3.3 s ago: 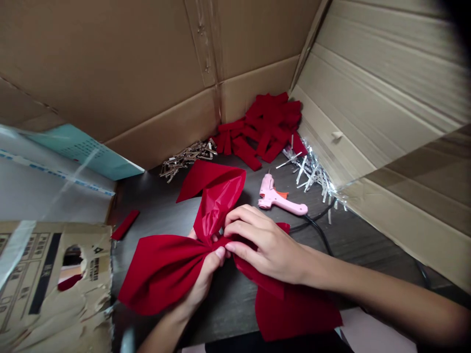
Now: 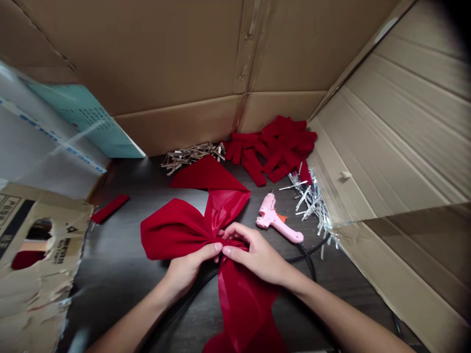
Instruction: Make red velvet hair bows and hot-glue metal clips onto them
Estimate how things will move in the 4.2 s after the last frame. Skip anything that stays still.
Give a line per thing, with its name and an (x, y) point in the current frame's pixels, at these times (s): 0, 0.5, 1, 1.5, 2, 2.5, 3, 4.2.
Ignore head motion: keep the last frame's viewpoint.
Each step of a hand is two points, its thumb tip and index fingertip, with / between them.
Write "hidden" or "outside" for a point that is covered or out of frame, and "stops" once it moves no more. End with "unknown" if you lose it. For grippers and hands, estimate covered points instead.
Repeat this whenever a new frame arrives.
red velvet bow: (221, 245) (221, 249) (221, 247) (219, 246) (201, 249) stops
pink hot glue gun: (274, 219) (274, 219) (274, 219) (274, 219) (274, 219) (267, 216) (271, 208) (261, 212)
left hand: (221, 243)/(219, 254) (221, 243)/(214, 259) (222, 240)/(217, 257) (222, 237)/(218, 257) (190, 262)/(182, 280) (159, 171)/(164, 166) (163, 172)/(166, 170) (149, 166)/(148, 160)
right hand: (223, 249)/(223, 244) (223, 251)/(232, 246) (222, 250)/(230, 247) (223, 254)/(230, 251) (246, 227)/(242, 223) (280, 227)/(277, 221) (275, 217)/(275, 211) (265, 220)/(265, 219)

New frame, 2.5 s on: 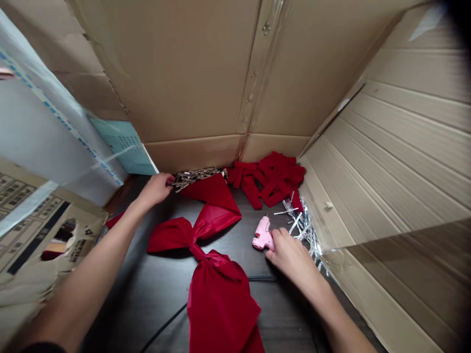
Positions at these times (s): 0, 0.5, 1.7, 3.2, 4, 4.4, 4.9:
pink hot glue gun: (263, 236) (266, 228) (258, 232) (257, 232) (257, 233) (267, 225) (296, 222)
metal hair clip: hidden hidden (162, 174) (173, 176) (176, 172) (189, 185) (220, 217)
left hand: (172, 188)/(177, 184) (175, 188)/(177, 187) (165, 182)/(165, 177) (175, 177)/(175, 173) (173, 181)/(174, 176) (190, 193)/(188, 189) (219, 224)/(221, 208)
right hand: (275, 249)/(273, 243) (271, 238)/(270, 232) (262, 241)/(262, 239) (260, 242)/(261, 240) (260, 243)/(262, 241) (268, 237)/(267, 235) (280, 233)/(276, 227)

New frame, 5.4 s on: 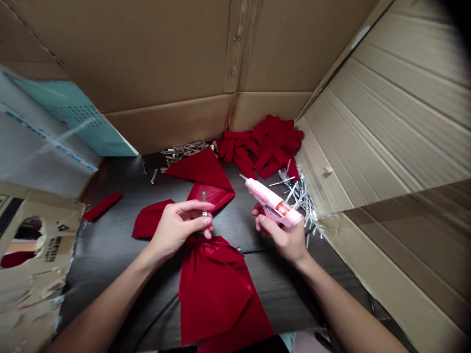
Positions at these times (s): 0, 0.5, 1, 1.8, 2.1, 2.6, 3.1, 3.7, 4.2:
pink hot glue gun: (273, 203) (262, 216) (257, 233) (255, 234) (254, 235) (253, 236) (254, 238) (254, 241) (254, 244)
metal hair clip: (205, 204) (202, 207) (213, 220) (214, 221) (212, 220) (211, 219) (208, 217) (206, 216) (205, 214)
left hand: (212, 220)/(213, 209) (216, 221)/(204, 187) (223, 235)/(217, 201) (225, 238)/(217, 203) (224, 237)/(216, 203) (221, 236)/(215, 201) (219, 234)/(212, 201) (217, 231)/(210, 199) (215, 230)/(208, 198)
right hand: (258, 215)/(255, 210) (250, 228)/(248, 228) (247, 243)/(254, 255) (246, 244)/(253, 252) (246, 246)/(252, 253) (246, 247)/(254, 255) (246, 248)/(253, 257) (246, 250)/(256, 260) (245, 252)/(256, 262)

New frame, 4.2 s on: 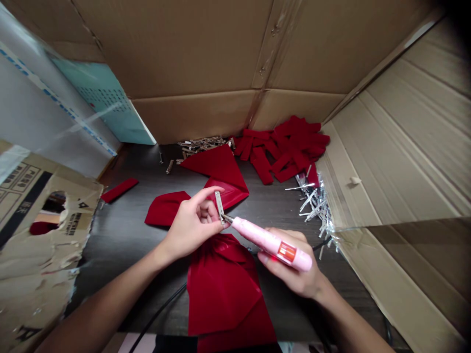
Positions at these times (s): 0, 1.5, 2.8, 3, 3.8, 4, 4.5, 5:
red velvet bow: (210, 247) (210, 247) (210, 247) (200, 236) (229, 236) (233, 241) stops
pink hot glue gun: (272, 244) (263, 211) (271, 213) stops
metal hair clip: (220, 208) (217, 205) (248, 237) (237, 237) (246, 239) (242, 240) stops
left hand: (230, 225)/(224, 193) (228, 225)/(220, 182) (213, 229)/(209, 215) (193, 232)/(190, 241) (231, 238)/(229, 227) (236, 245)/(235, 231) (242, 247)/(237, 234) (242, 250)/(239, 236)
right hand: (259, 252)/(270, 263) (275, 220)/(271, 212) (246, 242)/(244, 244) (236, 242)/(235, 249) (246, 245)/(249, 251) (247, 247)/(246, 254) stops

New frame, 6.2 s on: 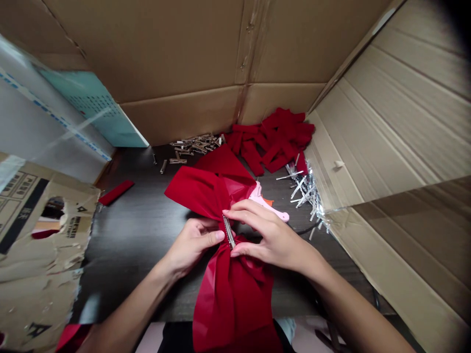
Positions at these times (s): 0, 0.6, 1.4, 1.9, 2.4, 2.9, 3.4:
left hand: (228, 236)/(236, 222) (231, 240)/(235, 230) (231, 235)/(240, 228) (232, 239)/(238, 235) (233, 231)/(236, 222) (230, 228)/(227, 226) (229, 230)/(224, 231)
right hand: (230, 256)/(221, 215) (230, 260)/(223, 222) (232, 263)/(226, 214) (231, 261)/(221, 221) (227, 249)/(228, 220) (223, 242)/(225, 242) (223, 244)/(230, 244)

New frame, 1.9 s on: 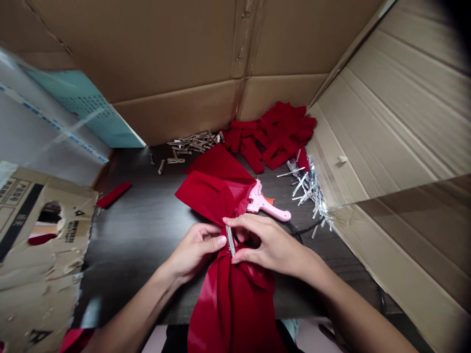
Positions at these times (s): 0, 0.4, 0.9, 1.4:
metal hair clip: (230, 240) (222, 238) (221, 235) (220, 234)
left hand: (231, 242)/(238, 237) (232, 234)/(235, 223) (229, 231)/(226, 228) (229, 232)/(223, 233)
right hand: (231, 264)/(220, 223) (226, 253)/(227, 221) (223, 244)/(225, 244) (223, 246)/(230, 247)

